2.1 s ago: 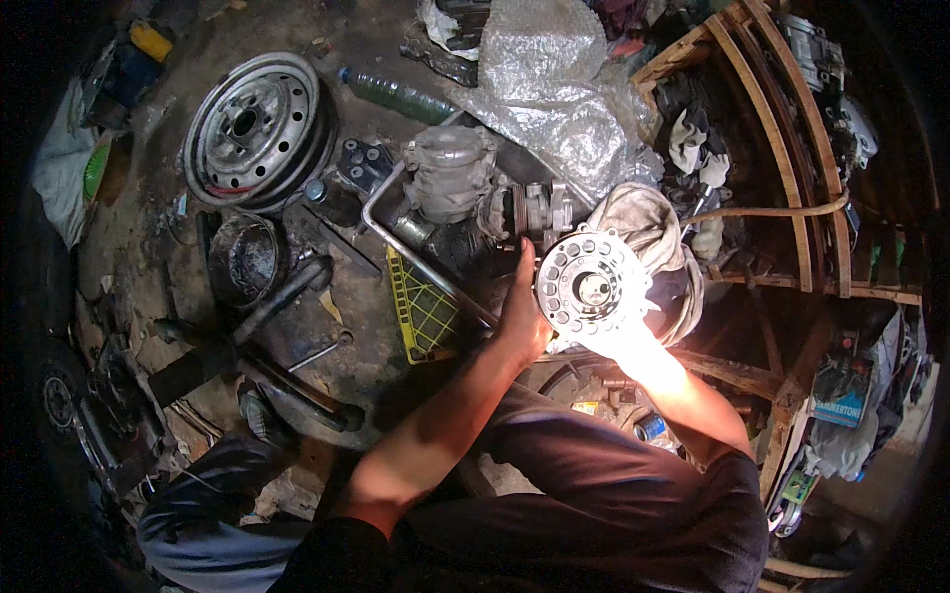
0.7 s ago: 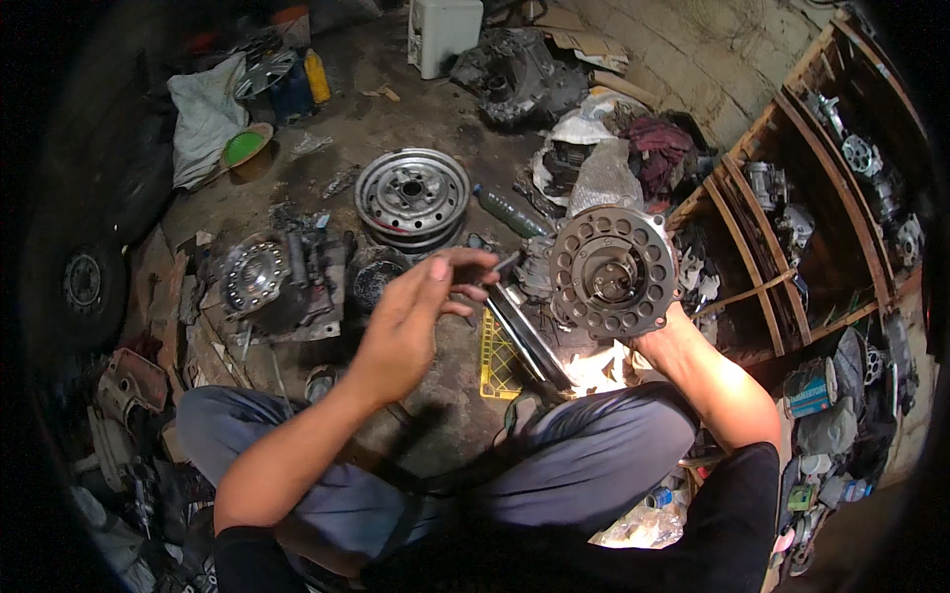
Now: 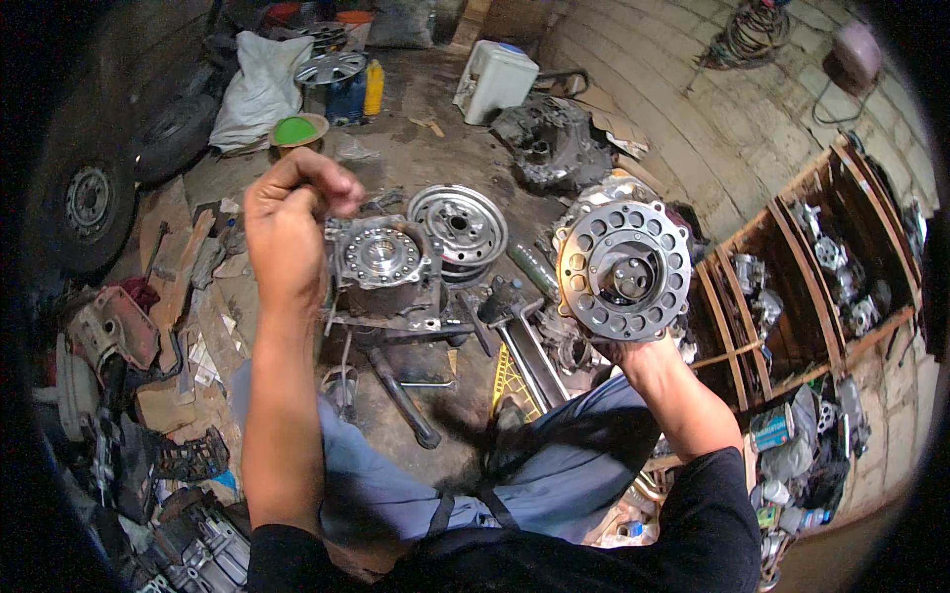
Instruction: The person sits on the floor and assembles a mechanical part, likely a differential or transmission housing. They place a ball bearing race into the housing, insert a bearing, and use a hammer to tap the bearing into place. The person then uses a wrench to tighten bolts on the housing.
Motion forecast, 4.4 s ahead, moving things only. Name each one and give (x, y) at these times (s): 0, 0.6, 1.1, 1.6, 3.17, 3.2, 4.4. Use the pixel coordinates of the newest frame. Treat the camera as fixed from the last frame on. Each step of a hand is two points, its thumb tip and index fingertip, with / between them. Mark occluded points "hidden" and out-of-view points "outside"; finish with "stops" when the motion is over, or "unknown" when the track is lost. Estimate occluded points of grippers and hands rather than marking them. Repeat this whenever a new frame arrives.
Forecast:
round silver housing cover with shaft: (625, 271) (517, 203) (446, 208) (457, 203) (416, 217) (413, 218) (390, 236)
left hand: (328, 188)/(338, 173) (206, 144)/(263, 150) (259, 131)/(295, 158) (259, 140)/(288, 170) (349, 288)/(350, 231) stops
right hand: (636, 243)/(601, 229) (533, 177)/(504, 169) (463, 158)/(459, 175) (464, 155)/(449, 160) (426, 168)/(431, 178) (424, 168)/(429, 179) (395, 204)/(400, 200)

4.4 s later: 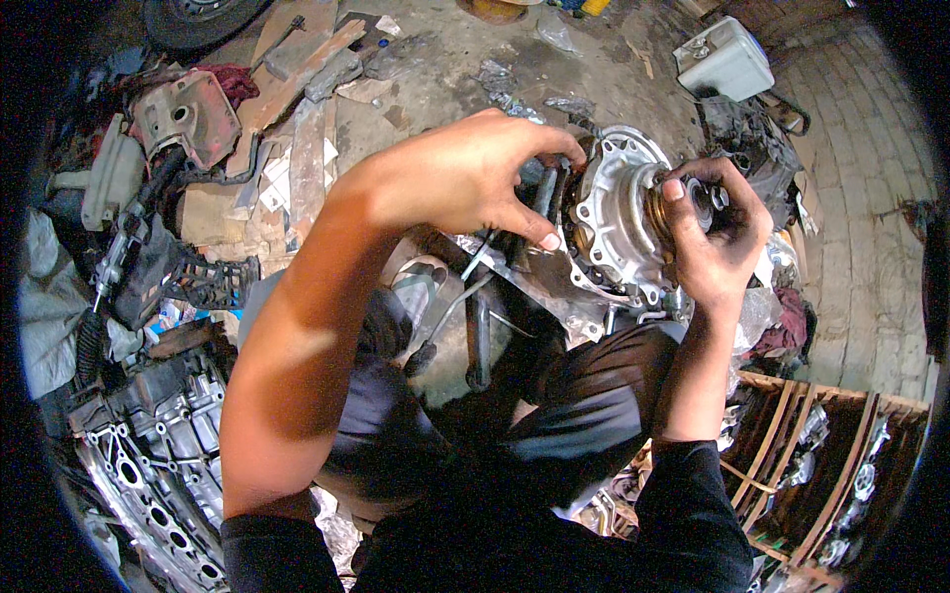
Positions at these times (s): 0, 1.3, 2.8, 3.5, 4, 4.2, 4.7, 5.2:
round silver housing cover with shaft: (635, 216) (633, 217) (661, 210) (709, 207) (665, 216) (651, 214) (636, 219) (633, 216)
left hand: (549, 244)/(578, 158) (553, 239)/(577, 152) (558, 231)/(568, 161) (563, 229)/(561, 171) (566, 236)/(576, 173) (559, 231)/(568, 172) (560, 240)/(574, 160) (558, 241)/(575, 160)
right hand: (671, 184)/(677, 183) (664, 192)/(673, 184) (704, 160)/(697, 161) (747, 169)/(729, 161) (708, 179)/(706, 169) (691, 171)/(693, 165) (670, 171)/(677, 173) (662, 167)/(676, 175)

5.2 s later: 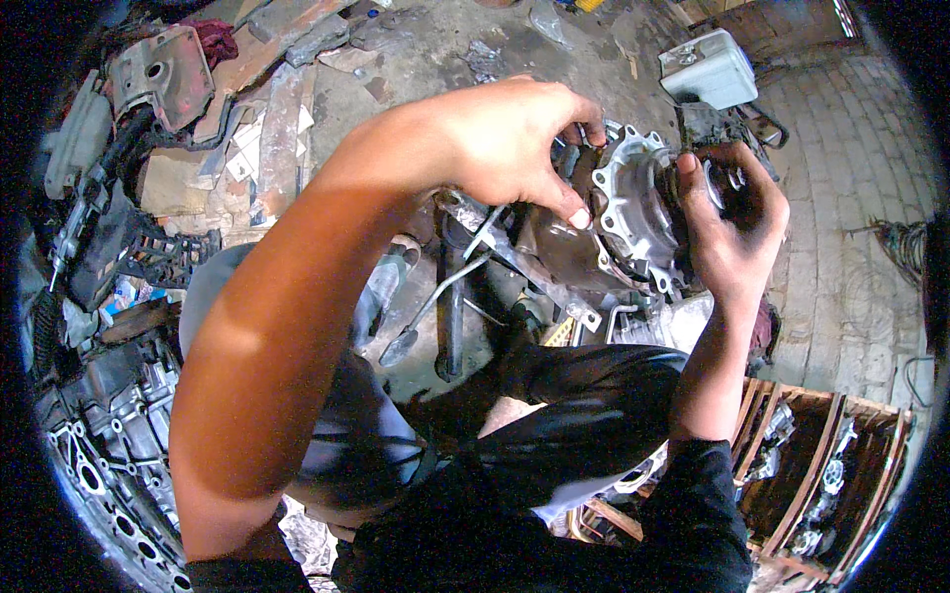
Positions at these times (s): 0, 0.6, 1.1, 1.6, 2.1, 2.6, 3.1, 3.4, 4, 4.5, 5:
left hand: (575, 221)/(593, 140) (573, 219)/(593, 141) (573, 219)/(590, 138) (574, 222)/(594, 140) (570, 219)/(591, 138) (573, 223)/(588, 132) (574, 223)/(593, 132) (571, 222)/(592, 136) (574, 223)/(590, 136) (553, 221)/(586, 137) (556, 227)/(591, 136)
right hand: (685, 158)/(695, 167) (683, 163)/(700, 182) (680, 161)/(693, 170) (675, 175)/(690, 177) (672, 193)/(687, 175) (675, 209)/(685, 177) (678, 220)/(686, 178) (677, 218)/(687, 179) (673, 207)/(685, 177) stops

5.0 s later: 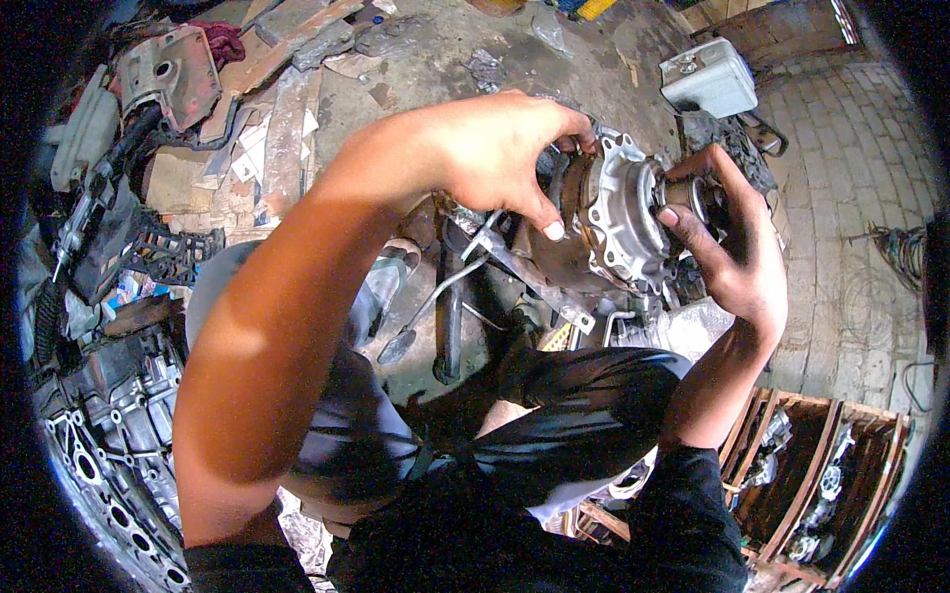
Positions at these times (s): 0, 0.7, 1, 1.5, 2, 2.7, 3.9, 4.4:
left hand: (552, 230)/(587, 144) (598, 225)/(583, 139) (597, 224)/(576, 140) (631, 229)/(660, 133) (616, 232)/(648, 155) (619, 231)/(639, 155) stops
right hand: (664, 213)/(679, 184) (665, 219)/(677, 188) (704, 213)/(683, 166) (810, 208)/(735, 137) (757, 157)/(689, 118) (633, 249)/(662, 163) (636, 282)/(672, 193) (657, 273)/(673, 207)

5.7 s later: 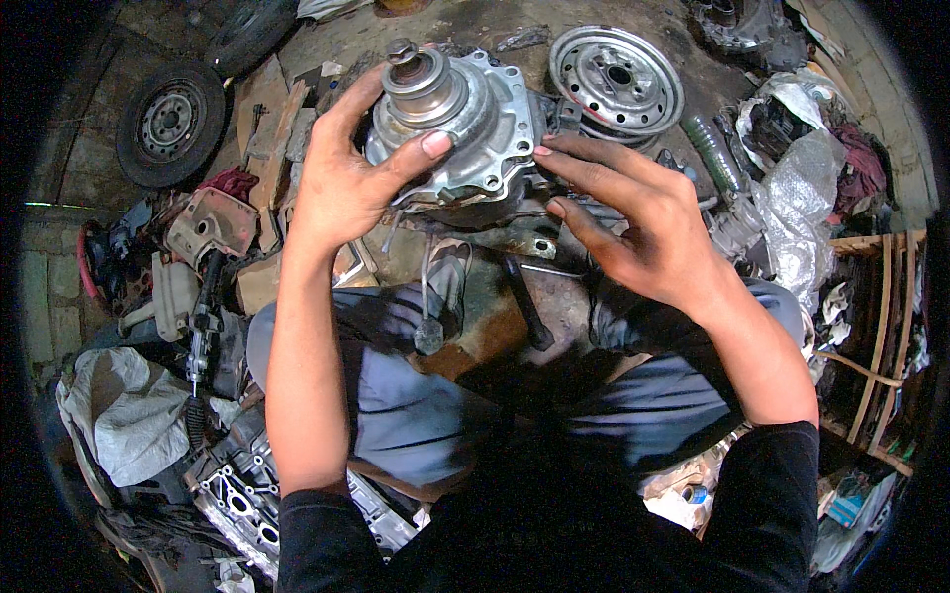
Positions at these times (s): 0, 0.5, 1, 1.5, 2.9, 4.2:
left hand: (449, 143)/(423, 71) (450, 149)/(411, 67) (451, 155)/(406, 68) (448, 161)/(406, 68) (434, 117)/(424, 65) (401, 103)/(416, 60)
right hand: (565, 209)/(548, 154) (564, 204)/(550, 157) (562, 190)/(544, 143) (610, 141)/(568, 29) (590, 145)/(531, 106) outside

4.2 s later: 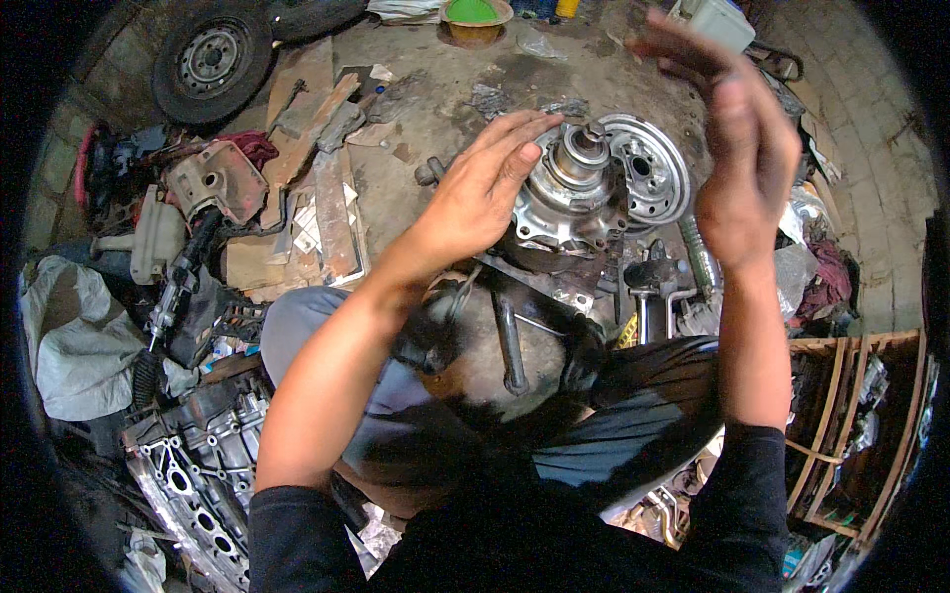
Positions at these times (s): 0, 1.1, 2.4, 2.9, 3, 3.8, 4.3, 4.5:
round silver housing cover with shaft: (572, 182) (560, 204) (571, 186) stops
metal-handled hammer: (644, 314) (644, 314) (644, 314) (644, 314) (644, 314) (626, 334) (746, 278) (783, 245)
left hand: (541, 153)/(547, 118) (512, 158)/(522, 105) (420, 135)/(422, 109) (364, 138)/(364, 106) (361, 141)/(360, 108) (481, 151)/(492, 121) (510, 156)/(531, 131) (509, 157)/(530, 130)
right hand: (707, 80)/(660, 39) (533, 103)/(530, 115) (636, 365)/(639, 363) (614, 376)/(631, 369) (617, 379)/(626, 372) (604, 362)/(608, 369) (712, 294)/(711, 294) (806, 219)/(796, 213)

